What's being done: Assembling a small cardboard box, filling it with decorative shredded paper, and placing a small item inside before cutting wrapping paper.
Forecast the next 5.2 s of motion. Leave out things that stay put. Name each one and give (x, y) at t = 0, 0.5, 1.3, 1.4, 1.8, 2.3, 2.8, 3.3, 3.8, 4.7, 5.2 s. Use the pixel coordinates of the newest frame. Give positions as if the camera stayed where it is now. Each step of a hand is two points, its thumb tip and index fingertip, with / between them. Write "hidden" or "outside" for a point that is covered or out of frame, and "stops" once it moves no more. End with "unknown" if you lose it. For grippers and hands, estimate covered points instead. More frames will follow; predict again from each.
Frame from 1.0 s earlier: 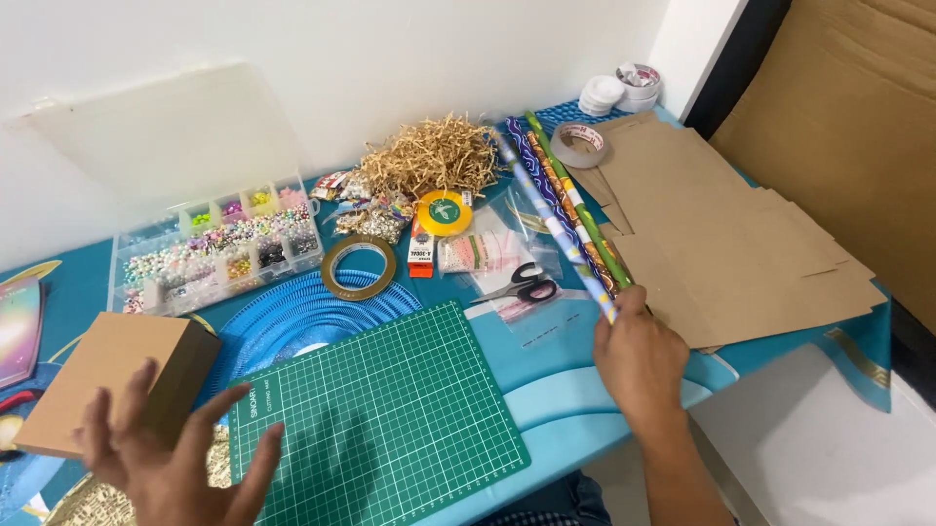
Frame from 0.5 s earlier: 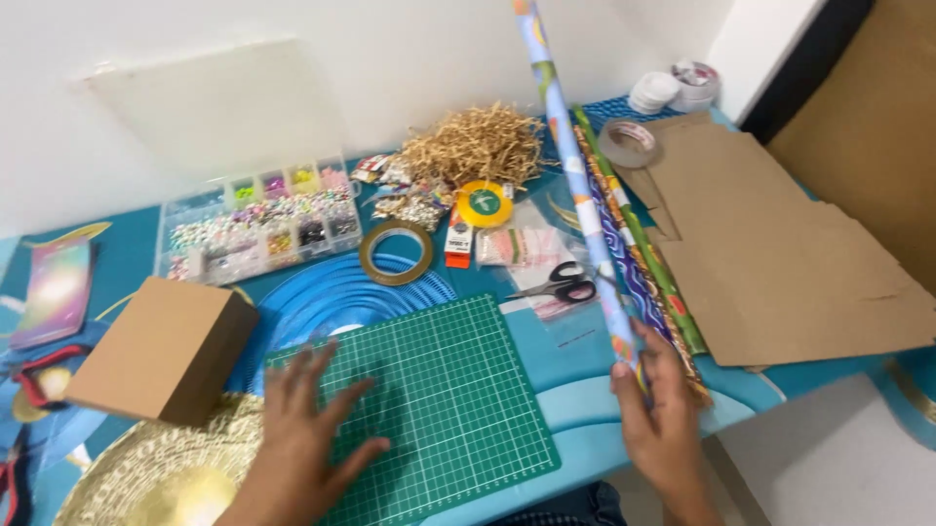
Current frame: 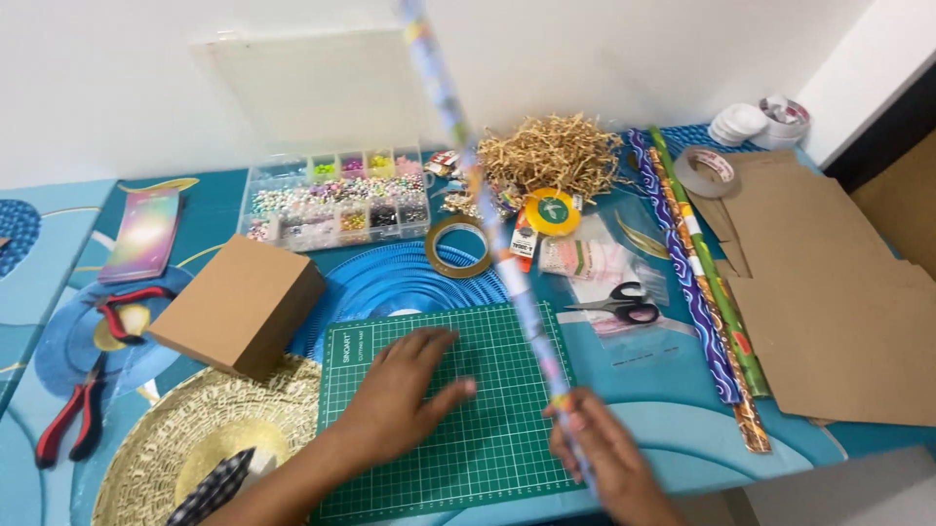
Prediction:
light blue patterned wrapping paper roll: (510, 275) (465, 322) (410, 314) (417, 317) (417, 313) (428, 296) (437, 274) (433, 273) (436, 282) (438, 300) (443, 302)
black-handled scissors: (614, 305) (614, 305) (614, 305) (614, 305) (612, 293) (550, 380) (487, 382) (471, 376) (469, 383) (464, 405) (466, 399)
left hand: (467, 384)/(454, 331) (412, 293)/(413, 275) (401, 291)/(418, 294) (402, 289)/(422, 295) (398, 287)/(434, 287) (442, 354)/(435, 265) (435, 332)/(453, 293) (425, 329)/(441, 283) (431, 339)/(453, 299) (434, 362)/(453, 303) (439, 366)/(450, 306)
right hand: (570, 415)/(544, 415) (570, 429)/(544, 420) (613, 354)/(595, 343) (639, 316)/(631, 309) (630, 304)/(634, 284) (547, 415)/(526, 398) (523, 393)/(489, 432) (503, 376)/(474, 425) (451, 413)/(483, 401) (462, 436)/(445, 396) (453, 428)/(463, 375)

